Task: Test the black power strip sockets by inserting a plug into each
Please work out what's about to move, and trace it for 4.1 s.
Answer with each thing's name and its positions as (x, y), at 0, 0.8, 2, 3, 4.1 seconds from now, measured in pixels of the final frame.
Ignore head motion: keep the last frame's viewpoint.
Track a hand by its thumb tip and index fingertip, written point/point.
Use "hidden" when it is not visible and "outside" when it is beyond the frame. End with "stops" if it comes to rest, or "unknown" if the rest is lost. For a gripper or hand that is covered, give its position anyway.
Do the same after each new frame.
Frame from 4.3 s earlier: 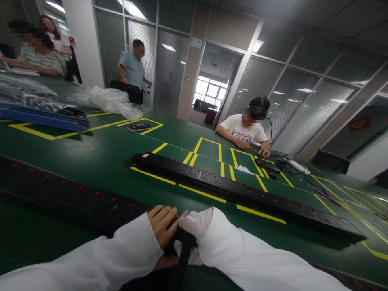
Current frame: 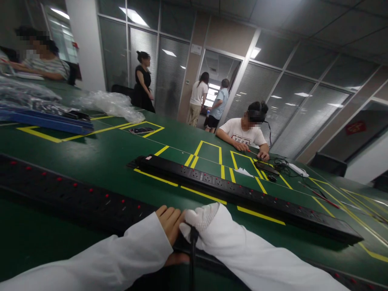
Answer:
black plug with cord: (196, 220) (189, 253) hidden (192, 236) (193, 235)
left hand: (189, 249)/(185, 215) (179, 218)/(190, 212) (182, 216)/(192, 210) (182, 219)/(189, 211) (184, 222)/(189, 212)

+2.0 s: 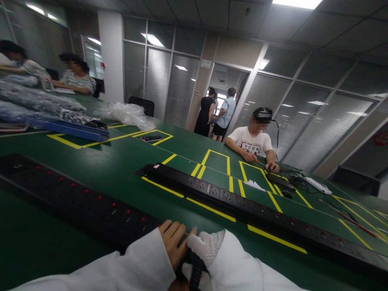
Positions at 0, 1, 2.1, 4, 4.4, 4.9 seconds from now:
left hand: (187, 233)/(198, 226) (187, 236)/(195, 228) (189, 240)/(195, 228) (190, 263)/(187, 237) (188, 253)/(188, 236) (190, 260)/(192, 235)

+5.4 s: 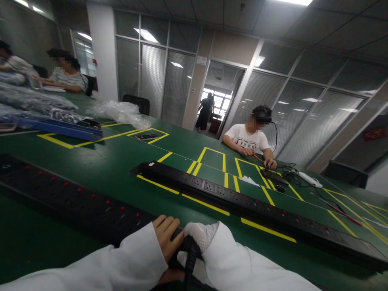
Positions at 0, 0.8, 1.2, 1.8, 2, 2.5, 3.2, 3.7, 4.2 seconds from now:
black plug with cord: (192, 247) (192, 248) (191, 248) (192, 248) (192, 248) (191, 248) (190, 254) (189, 258) (188, 259)
left hand: (183, 260)/(188, 228) (182, 255)/(188, 229) (184, 254)/(185, 230) (184, 253)/(186, 229) (184, 259)/(185, 230) (177, 233)/(183, 229) (180, 228)/(183, 230) stops
right hand: (184, 253)/(185, 236) (184, 255)/(185, 236) (184, 254)/(185, 236) (183, 255)/(185, 236) (184, 255)/(184, 237) (182, 255)/(185, 236) (186, 259)/(184, 237) (179, 269)/(181, 242) (178, 268)/(177, 243)

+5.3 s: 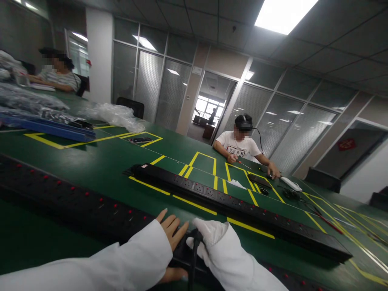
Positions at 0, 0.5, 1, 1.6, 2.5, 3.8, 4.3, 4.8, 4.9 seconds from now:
black plug with cord: (197, 237) (192, 251) (190, 252) (193, 253) (163, 253) (167, 244) (163, 250) (165, 246) (165, 247)
left hand: (180, 229)/(188, 222) (190, 235)/(193, 225) (192, 266)/(193, 225) (188, 268)/(190, 230) (165, 220)/(170, 220) (162, 222)/(169, 221) stops
right hand: (193, 237)/(194, 222) (191, 249)/(191, 227) (189, 256)/(190, 237) (194, 257)/(189, 231) (174, 226)/(170, 226) (165, 241)/(172, 229) (159, 245)/(169, 234) (159, 248)/(165, 233) (159, 247)/(164, 232)

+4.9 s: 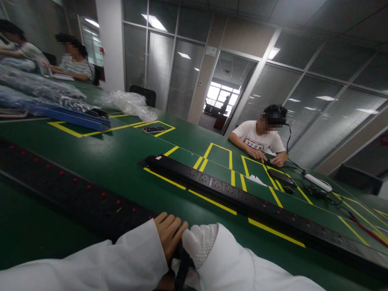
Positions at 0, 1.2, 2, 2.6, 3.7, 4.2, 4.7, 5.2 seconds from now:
black plug with cord: (186, 256) (183, 265) (184, 257) hidden (186, 257) (187, 255) (184, 262) (187, 256)
left hand: (181, 224)/(186, 223) (181, 225)/(186, 222) (180, 225)/(193, 217) (181, 226)/(192, 219) stops
right hand: (179, 257)/(184, 237) (174, 256)/(182, 233) (187, 240)/(187, 238) unknown

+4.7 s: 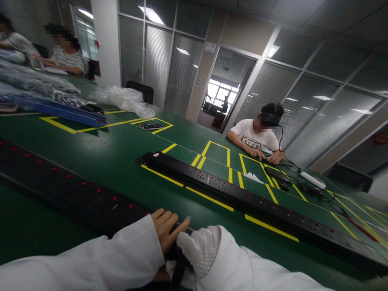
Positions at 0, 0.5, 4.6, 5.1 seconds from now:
left hand: (180, 224)/(190, 218) (179, 221)/(189, 217) (181, 263)/(187, 218) (180, 259)/(187, 219)
right hand: (176, 250)/(184, 244) (171, 260)/(183, 237) unknown

